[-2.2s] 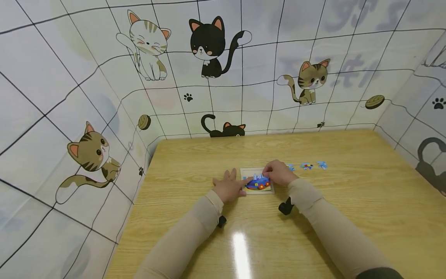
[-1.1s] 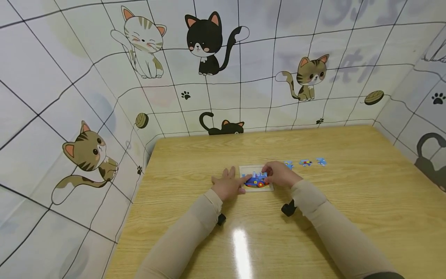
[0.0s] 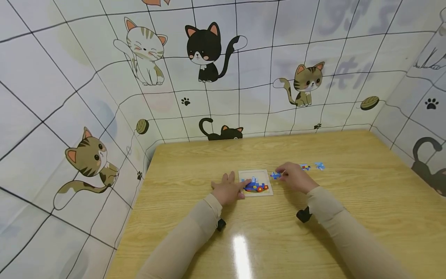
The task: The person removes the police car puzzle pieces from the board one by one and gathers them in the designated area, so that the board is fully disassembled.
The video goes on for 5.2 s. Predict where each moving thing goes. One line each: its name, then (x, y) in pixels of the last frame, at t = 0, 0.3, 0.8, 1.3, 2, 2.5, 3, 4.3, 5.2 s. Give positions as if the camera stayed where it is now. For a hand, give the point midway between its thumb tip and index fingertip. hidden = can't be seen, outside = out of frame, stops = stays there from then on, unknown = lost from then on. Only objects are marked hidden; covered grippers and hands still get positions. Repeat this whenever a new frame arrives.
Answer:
blue jigsaw piece: (276, 176) (289, 175) (308, 174) (320, 176) (326, 177) stops
right hand: (281, 175) (294, 174) (312, 174) (324, 175) (329, 177) (326, 171) (270, 178) (256, 182) (257, 182)

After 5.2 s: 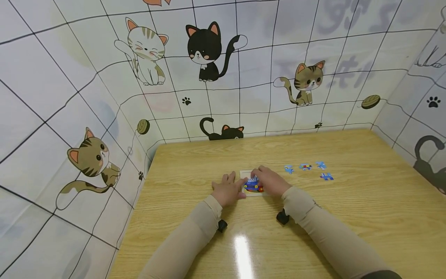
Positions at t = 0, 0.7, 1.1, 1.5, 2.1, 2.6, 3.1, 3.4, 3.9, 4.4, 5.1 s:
blue and white jigsaw piece: (254, 181) (256, 180) (263, 178) (270, 179) (288, 177) (303, 176) (310, 175) stops
right hand: (258, 182) (260, 180) (266, 176) (274, 177) (292, 173) (308, 173) (315, 174) (316, 176) (314, 176) (291, 172) (250, 184)

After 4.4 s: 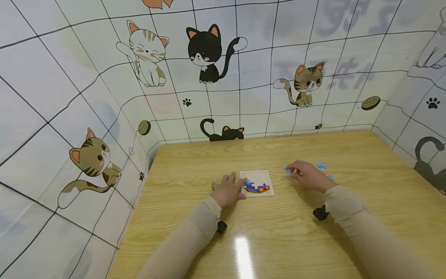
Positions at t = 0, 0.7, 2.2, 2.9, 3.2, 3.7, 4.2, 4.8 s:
light and dark blue jigsaw piece: (249, 183) (248, 183) (248, 183) (248, 182) (248, 183) (248, 183) (247, 181) (258, 178)
right hand: (291, 173) (250, 185) (254, 181) (254, 181) (253, 181) (251, 182) (251, 181) (261, 179)

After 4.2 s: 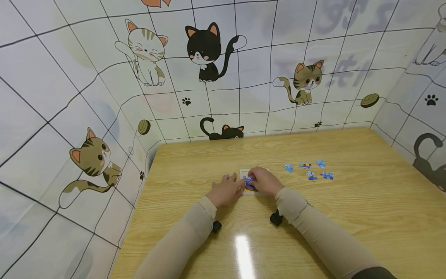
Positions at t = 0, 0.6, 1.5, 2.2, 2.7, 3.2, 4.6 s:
light and dark blue jigsaw piece: (247, 179) (259, 177) (286, 178) (296, 178) (296, 178) hidden (297, 178)
right hand: (251, 180) (261, 177) (290, 178) (298, 179) (298, 178) (272, 183) (265, 189)

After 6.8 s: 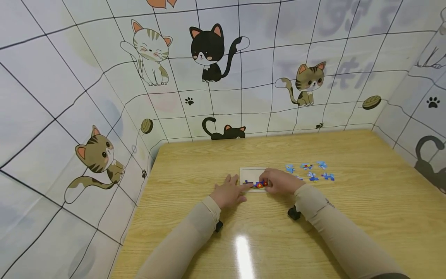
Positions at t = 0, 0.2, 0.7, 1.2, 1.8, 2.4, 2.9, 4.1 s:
red and blue corner jigsaw piece: (266, 184) (264, 183) (265, 183) (265, 184) (269, 180) (299, 180) (322, 184) (333, 188)
right hand: (266, 187) (266, 186) (265, 187) (263, 187) (270, 182) (300, 180) (323, 184) (335, 184)

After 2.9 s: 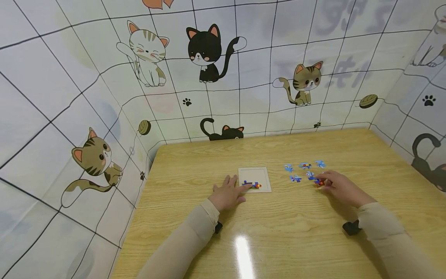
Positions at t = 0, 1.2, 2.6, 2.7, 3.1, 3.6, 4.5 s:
red and blue corner jigsaw piece: (321, 183) (331, 187) stops
right hand: (322, 183) (333, 183) (306, 178) (292, 180) (261, 184) (258, 189) (258, 189)

